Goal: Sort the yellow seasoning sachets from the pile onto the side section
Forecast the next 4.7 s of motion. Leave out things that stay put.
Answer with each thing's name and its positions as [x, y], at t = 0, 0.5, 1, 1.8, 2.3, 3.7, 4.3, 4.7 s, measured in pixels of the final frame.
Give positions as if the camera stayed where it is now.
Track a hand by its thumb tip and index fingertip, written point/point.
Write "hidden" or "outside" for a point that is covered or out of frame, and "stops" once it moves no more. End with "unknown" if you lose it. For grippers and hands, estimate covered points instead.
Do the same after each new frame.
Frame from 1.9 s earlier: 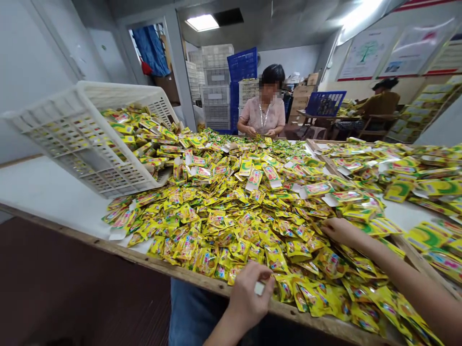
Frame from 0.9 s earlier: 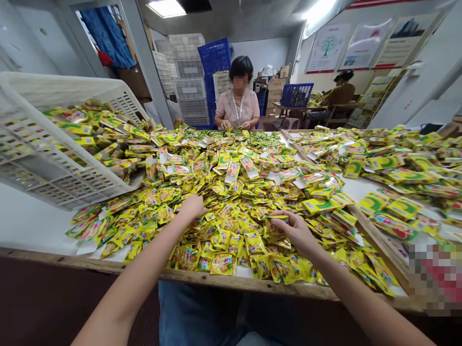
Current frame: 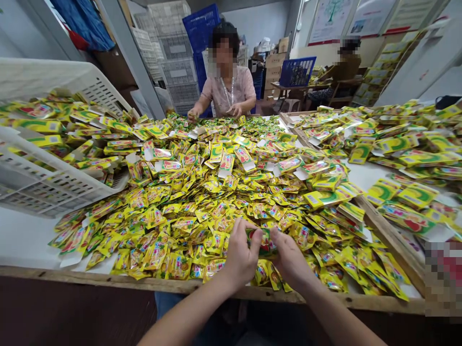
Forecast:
small stack of yellow and green sachets: [263, 240] [280, 230] [285, 229] [273, 252] [275, 287] hidden hidden hidden
small yellow and green carton: [227, 164] [228, 164] [244, 180] [259, 270] [265, 317] hidden hidden hidden
left hand: [259, 229]/[259, 234] [228, 166]/[238, 165] [241, 190]/[241, 175] [266, 264]/[260, 242] [270, 305]/[255, 269] [256, 276]/[262, 272] [233, 186]/[230, 182] [235, 187]/[231, 183]
right hand: [266, 230]/[261, 240] [287, 223]/[277, 223] [292, 222]/[283, 220] [265, 262]/[275, 237] [267, 311]/[270, 290] [287, 198]/[287, 190] [284, 195]/[275, 187] [276, 194]/[270, 191]

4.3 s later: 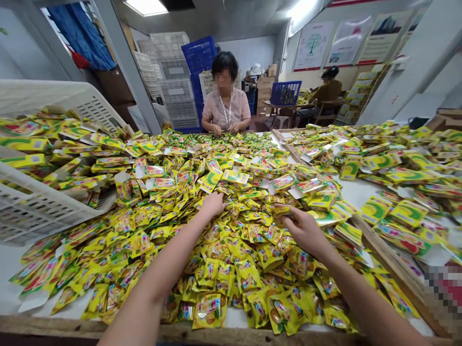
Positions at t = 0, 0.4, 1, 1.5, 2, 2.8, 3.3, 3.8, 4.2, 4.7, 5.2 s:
small stack of yellow and green sachets: [282, 213] [279, 222] [287, 227] [284, 227] [298, 215] [295, 256] hidden hidden hidden hidden hidden
small yellow and green carton: hidden hidden hidden hidden [258, 182] [264, 274] [259, 278] [264, 269] [341, 246] hidden hidden
left hand: [228, 204]/[225, 199] [229, 205]/[225, 200] [236, 196]/[236, 197] [264, 207]/[260, 212] [251, 185]/[253, 182] [269, 277]/[260, 258] [269, 286]/[253, 261] [264, 276]/[251, 255] [266, 307]/[264, 283] [262, 311]/[268, 306] [216, 252]/[219, 250]
right hand: [280, 216]/[270, 207] [272, 218]/[265, 213] [284, 219]/[279, 216] [282, 223]/[278, 218] [298, 210]/[295, 209] [286, 265]/[280, 261] [268, 279]/[267, 272] [270, 274]/[266, 262] [359, 230]/[363, 217] [246, 212]/[246, 213] [241, 204]/[244, 201]

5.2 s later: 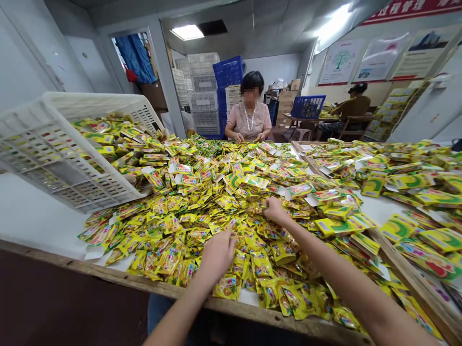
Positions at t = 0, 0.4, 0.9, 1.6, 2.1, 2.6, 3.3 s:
small stack of yellow and green sachets: [263, 205] [276, 220] [267, 227] [297, 228] [325, 224] [309, 246] hidden
small yellow and green carton: hidden hidden hidden [256, 179] [276, 231] [281, 256] [280, 266]
left hand: [235, 240]/[237, 239] [230, 228]/[234, 219] [259, 232]/[259, 215] [264, 184]/[262, 178] [283, 247]/[273, 220] [282, 260]/[274, 244] [291, 275]/[273, 253]
right hand: [258, 204]/[260, 203] [271, 214]/[273, 221] [275, 226]/[266, 229] [297, 223]/[291, 224] [319, 223]/[316, 219] [300, 257]/[298, 247] [290, 253]/[290, 253]

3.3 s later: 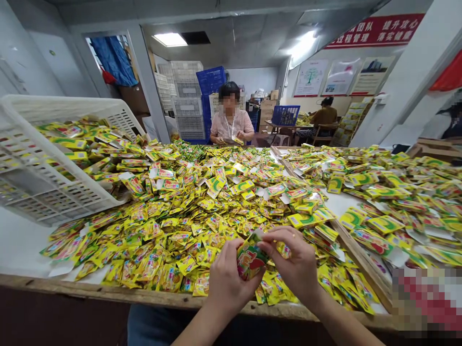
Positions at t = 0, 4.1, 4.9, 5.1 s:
heap of yellow and green cartons: hidden hidden [205, 208] [206, 233]

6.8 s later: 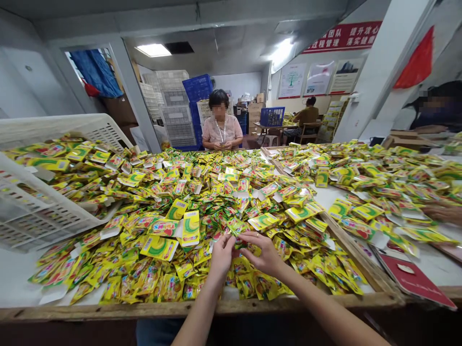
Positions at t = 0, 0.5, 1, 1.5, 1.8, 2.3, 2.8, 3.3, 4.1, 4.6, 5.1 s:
small stack of yellow and green sachets: [237, 240] [247, 258] [295, 270] [291, 267] [293, 266] [278, 260] [272, 278] [292, 267] [280, 260] [268, 260] hidden
small yellow and green carton: hidden hidden hidden hidden hidden hidden hidden [275, 242] [253, 274] [255, 281] [257, 278]
left hand: [239, 234]/[239, 238] [245, 260]/[248, 259] [248, 287]/[246, 271] [258, 287]/[258, 282] [255, 288]/[255, 285] [243, 259]/[243, 258] [260, 259]/[263, 257] [264, 230]/[266, 236] [253, 284]/[248, 260] [254, 290]/[253, 265] [258, 285]/[252, 263]
right hand: [242, 248]/[236, 237] [250, 259]/[245, 256] [295, 267]/[293, 261] [287, 265]/[285, 257] [289, 266]/[288, 258] [272, 257]/[271, 254] [267, 276]/[266, 275] [292, 271]/[284, 263] [277, 266]/[268, 260] [263, 264]/[264, 255] [261, 281]/[261, 271]

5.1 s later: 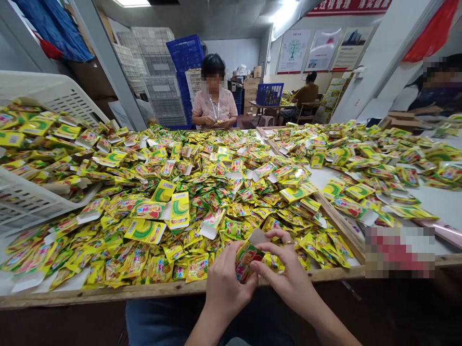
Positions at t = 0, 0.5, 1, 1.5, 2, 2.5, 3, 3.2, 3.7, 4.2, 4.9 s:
small yellow and green carton: [249, 258] [258, 264] hidden hidden hidden hidden hidden hidden hidden hidden hidden
small stack of yellow and green sachets: hidden hidden hidden hidden [255, 231] [264, 262] [278, 269] [283, 258] [276, 239] [258, 248] hidden
small yellow and green carton: [211, 223] [211, 223] [211, 223] [211, 223] [211, 223] [211, 222] [213, 224] [217, 209] [246, 249] [243, 262] [250, 242]
left hand: [250, 265]/[245, 244] [257, 277]/[253, 249] [239, 254]/[237, 243] [240, 242]/[239, 225] [241, 232]/[244, 227] [228, 233]/[236, 232] [210, 214]/[228, 209] [217, 216]/[223, 196] [247, 259]/[241, 237] [246, 267]/[240, 248] [248, 254]/[233, 229]
right hand: [253, 261]/[254, 251] [255, 271]/[249, 271] unknown

